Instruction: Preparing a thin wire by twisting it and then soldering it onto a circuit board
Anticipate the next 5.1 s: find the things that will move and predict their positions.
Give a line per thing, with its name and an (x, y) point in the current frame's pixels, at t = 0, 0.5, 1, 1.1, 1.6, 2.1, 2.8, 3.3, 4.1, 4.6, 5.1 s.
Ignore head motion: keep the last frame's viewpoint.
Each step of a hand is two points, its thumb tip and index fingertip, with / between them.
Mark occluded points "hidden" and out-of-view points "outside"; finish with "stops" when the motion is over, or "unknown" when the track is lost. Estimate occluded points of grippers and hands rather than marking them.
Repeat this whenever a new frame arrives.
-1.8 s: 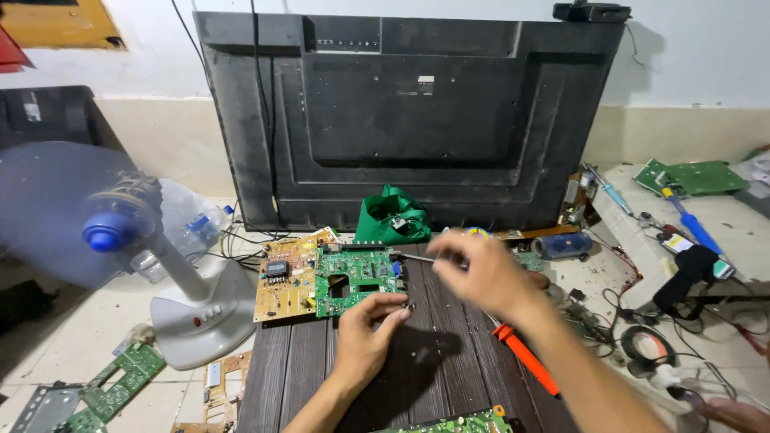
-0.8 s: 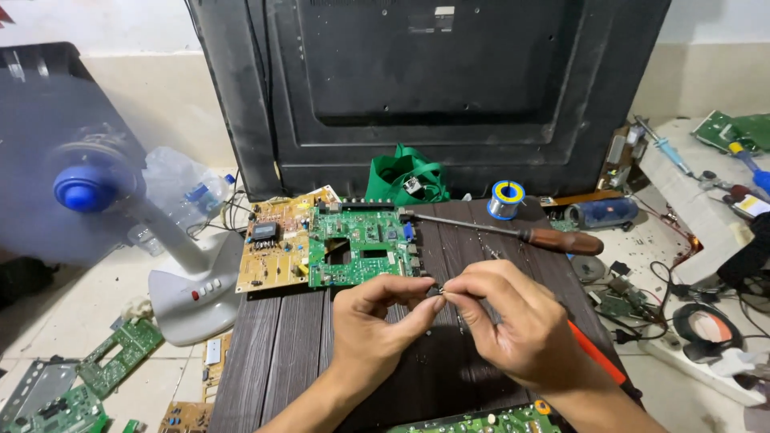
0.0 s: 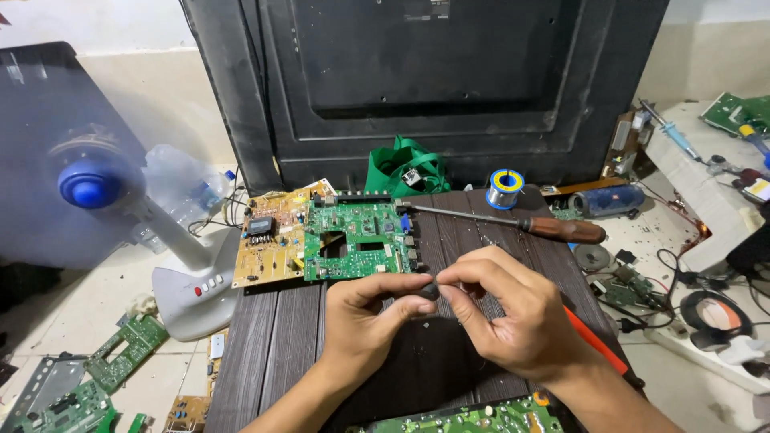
small inductor coil with thin copper wire: (431, 290) (431, 289) (438, 290) (438, 293) hidden hidden hidden (374, 328) (445, 275) (446, 272) (451, 279)
left hand: (429, 301)/(424, 280) (431, 301)/(428, 280) (426, 299)/(436, 284) (428, 300)/(435, 286) (388, 267)/(384, 277) (432, 289)/(431, 270) outside (380, 341)/(373, 333) (444, 287)/(448, 265) (444, 282)/(452, 265) (453, 291)/(460, 272)
right hand: (446, 289)/(443, 279) (440, 296)/(443, 287) (444, 299)/(449, 296) (445, 299)/(451, 294) (432, 316)/(435, 315) (421, 376)/(421, 368) (401, 387)/(406, 380) (389, 328)/(373, 323) (455, 282)/(456, 276) (458, 278)/(459, 273) (466, 277)/(470, 282)

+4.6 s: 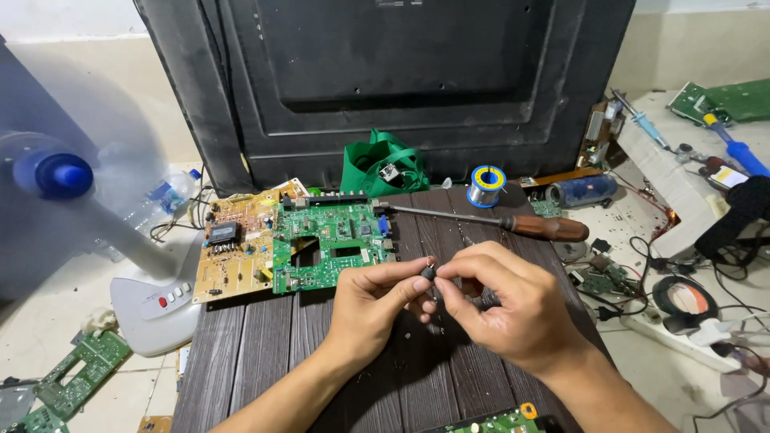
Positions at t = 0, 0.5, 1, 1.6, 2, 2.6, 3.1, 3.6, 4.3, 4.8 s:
left hand: (427, 283)/(434, 264) (436, 292)/(443, 271) (429, 288)/(438, 266) (430, 286)/(439, 275) (425, 289)/(441, 277) (422, 284)/(437, 265) (426, 281)/(433, 274) (418, 285)/(438, 279) (422, 292)/(423, 262) (427, 286)/(425, 270)
right hand: (441, 281)/(442, 275) (449, 278)/(454, 284) (443, 283)/(446, 283) (442, 281)/(443, 281) (437, 292)/(443, 284) (440, 293)/(429, 273) (440, 285)/(432, 268) (432, 304)/(428, 287) (439, 282)/(440, 276) (441, 280)/(440, 285)

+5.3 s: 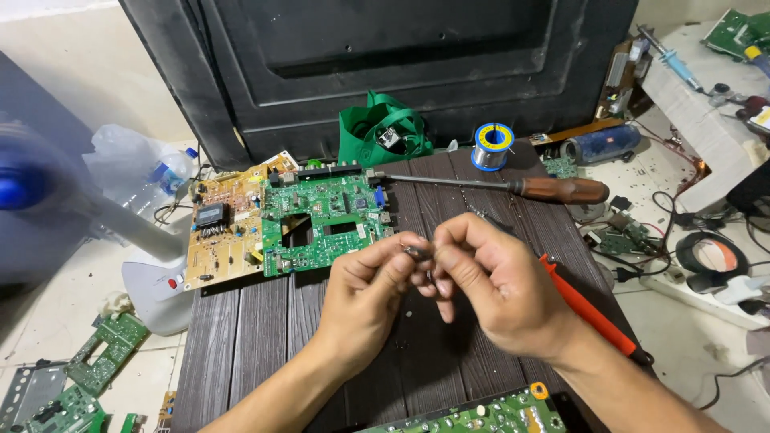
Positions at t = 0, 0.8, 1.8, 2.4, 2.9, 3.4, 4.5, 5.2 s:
small inductor coil with thin copper wire: (414, 253) (422, 257) (425, 258) (423, 257) (400, 262) (372, 241) (369, 227) (308, 198)
left hand: (410, 260)/(425, 248) (421, 264)/(423, 251) (417, 268)/(413, 253) (424, 268)/(428, 232) (429, 272)/(421, 249) (395, 255)/(357, 241) (387, 245)/(373, 216) (296, 200)/(320, 195)
right hand: (441, 255)/(437, 259) (438, 260)/(439, 266) (444, 258)/(429, 247) (436, 262)/(439, 259) (447, 250)/(450, 253) (464, 227)/(463, 228) (580, 176)/(578, 183) (573, 196)/(572, 202)

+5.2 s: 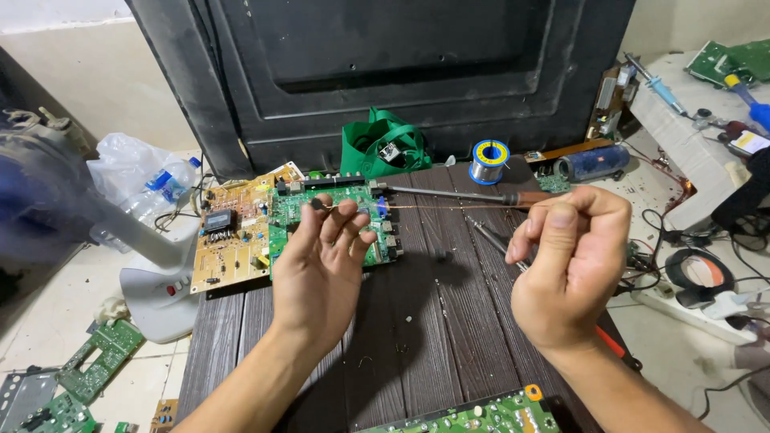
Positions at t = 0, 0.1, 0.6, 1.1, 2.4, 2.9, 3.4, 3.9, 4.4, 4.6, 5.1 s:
small inductor coil with thin copper wire: (319, 204) (312, 210) (311, 201) (332, 203) (385, 246) hidden hidden (471, 296) (476, 374) (497, 403) (485, 405)
left hand: (305, 207)/(328, 202) (301, 208)/(323, 212) (298, 201)/(314, 185) (330, 203)/(336, 189) (377, 235)/(395, 219) outside/(519, 327) (454, 307)/(455, 341) (459, 344)/(478, 330) (470, 387)/(490, 357) (486, 412)/(513, 381) outside/(508, 391)
right hand: (563, 206)/(563, 213) (567, 199)/(565, 208) (617, 193)/(613, 202) (682, 199)/(673, 193) unknown

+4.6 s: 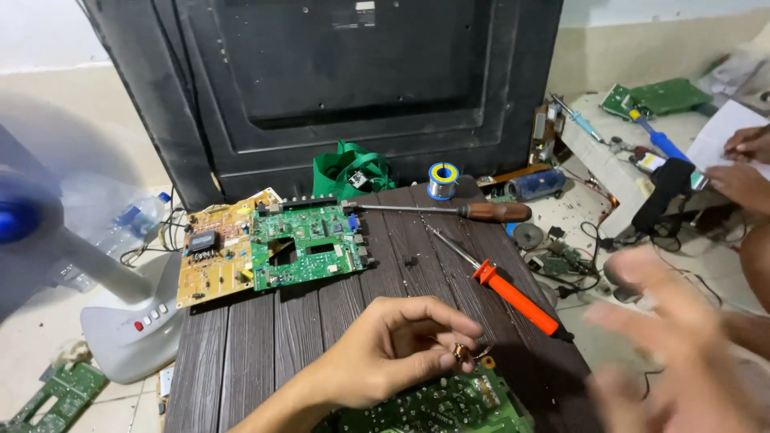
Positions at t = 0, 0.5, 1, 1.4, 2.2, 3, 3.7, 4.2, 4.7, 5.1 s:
small inductor coil with thin copper wire: (463, 352) (454, 353) (430, 334) (430, 311) (409, 293) (413, 296) (415, 298) (412, 305) (401, 266) (402, 274)
left hand: (455, 359)/(474, 334) (469, 383)/(471, 341) (421, 342)/(453, 346) (440, 323)/(439, 307) (412, 301)/(405, 298) (416, 330)/(411, 339) (430, 316)/(426, 294) (424, 315)/(428, 299) (399, 262)/(414, 261) (399, 259)/(403, 270)
right hand: (595, 354)/(594, 307) (480, 368)/(480, 360) (491, 361)/(486, 351) (515, 349)/(510, 347) (577, 355)/(568, 348) (598, 384)/(583, 358) (658, 392)/(643, 374) (710, 388)/(688, 360) unknown

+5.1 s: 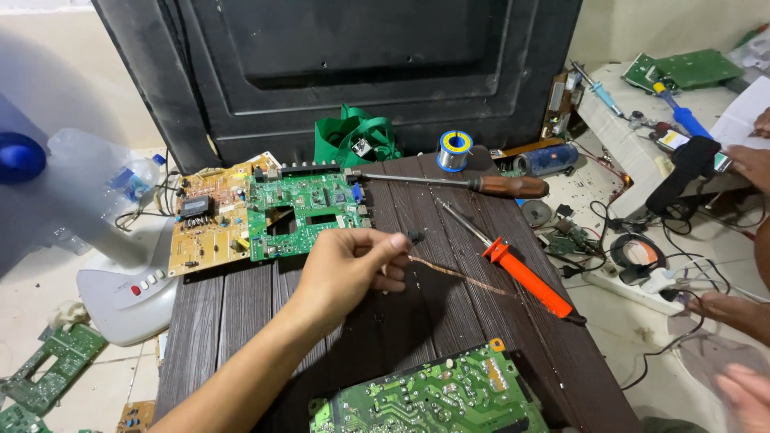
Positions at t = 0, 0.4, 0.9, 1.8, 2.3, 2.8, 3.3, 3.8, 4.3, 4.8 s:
small inductor coil with thin copper wire: (403, 251) (423, 276) (482, 352) (456, 335) (448, 326) (440, 317) (432, 308) (479, 354) (472, 352) (471, 348)
left hand: (402, 239)/(406, 250) (441, 304)/(457, 289) (477, 357)/(495, 330) (456, 321)/(432, 359) (430, 280)/(404, 336) (429, 277)/(411, 331) (438, 283)/(428, 329) (485, 372)/(472, 346) (486, 360)/(486, 345) (477, 359)/(484, 342)
right hand: (733, 303)/(701, 315) (650, 388)/(670, 336) outside/(536, 361) (510, 342)/(514, 342) (527, 345)/(523, 339) (530, 355)/(535, 341) (525, 337)/(532, 311) (496, 351)/(492, 351) (508, 345)/(506, 352) (514, 342)/(514, 348)

